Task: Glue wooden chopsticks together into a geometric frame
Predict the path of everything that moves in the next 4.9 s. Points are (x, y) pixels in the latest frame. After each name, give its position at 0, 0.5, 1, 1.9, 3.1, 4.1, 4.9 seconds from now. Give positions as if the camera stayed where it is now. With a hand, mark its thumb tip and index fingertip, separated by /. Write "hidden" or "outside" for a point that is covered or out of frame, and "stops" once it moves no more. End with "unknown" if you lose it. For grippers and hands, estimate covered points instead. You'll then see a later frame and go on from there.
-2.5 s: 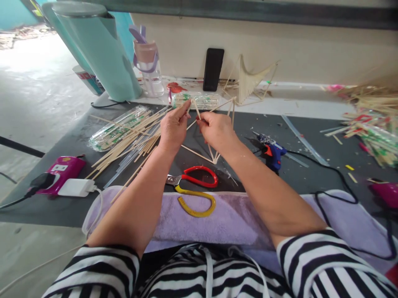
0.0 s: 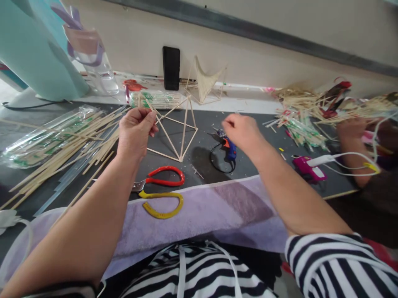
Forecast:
blue hot glue gun: (228, 145) (235, 140) (228, 99) (190, 93) (189, 97) (193, 95) (189, 93)
right hand: (224, 123)/(222, 127) (234, 145)/(237, 150) (217, 120)/(223, 110) (181, 113)/(183, 100) (181, 112)/(186, 106) (184, 112)/(189, 100) (181, 108)/(187, 103)

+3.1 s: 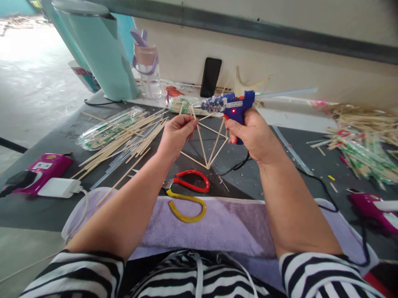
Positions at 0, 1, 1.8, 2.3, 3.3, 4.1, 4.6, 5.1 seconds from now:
blue hot glue gun: (233, 107) (236, 105) (231, 104) (207, 74) (189, 68) (206, 76) (218, 81) (237, 88)
right hand: (223, 120)/(227, 115) (227, 121)/(233, 109) (225, 116)/(230, 112) (224, 99)/(221, 72) (217, 89)/(224, 71) unknown

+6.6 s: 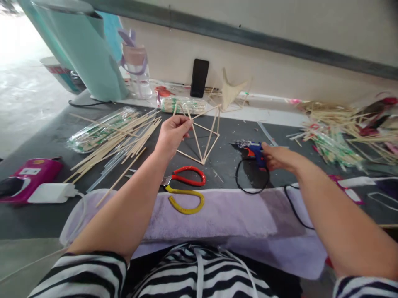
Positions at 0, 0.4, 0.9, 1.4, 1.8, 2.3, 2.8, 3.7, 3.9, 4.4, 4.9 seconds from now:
left hand: (193, 121)/(191, 124) (184, 121)/(188, 122) (177, 116)/(181, 107) (178, 119)/(185, 108) (177, 119)/(185, 107) (177, 119)/(185, 108) (177, 119)/(185, 108) (178, 118)/(185, 108) (178, 118)/(184, 108) (179, 116)/(185, 108) (174, 120)/(183, 110)
right hand: (259, 146)/(262, 154) (207, 126)/(204, 121) (188, 125)/(186, 127) stops

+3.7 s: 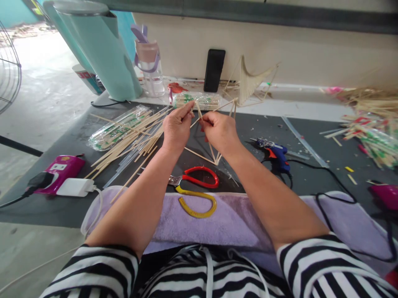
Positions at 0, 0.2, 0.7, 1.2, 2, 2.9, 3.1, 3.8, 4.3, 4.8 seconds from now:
left hand: (189, 115)/(197, 103) (189, 115)/(196, 103) (191, 113)/(197, 103) (185, 117)/(195, 106) (196, 113)/(201, 103) (195, 112)/(201, 107) (195, 112)/(201, 105) (197, 109)/(198, 111) (199, 108)/(197, 112) (198, 109)/(200, 106)

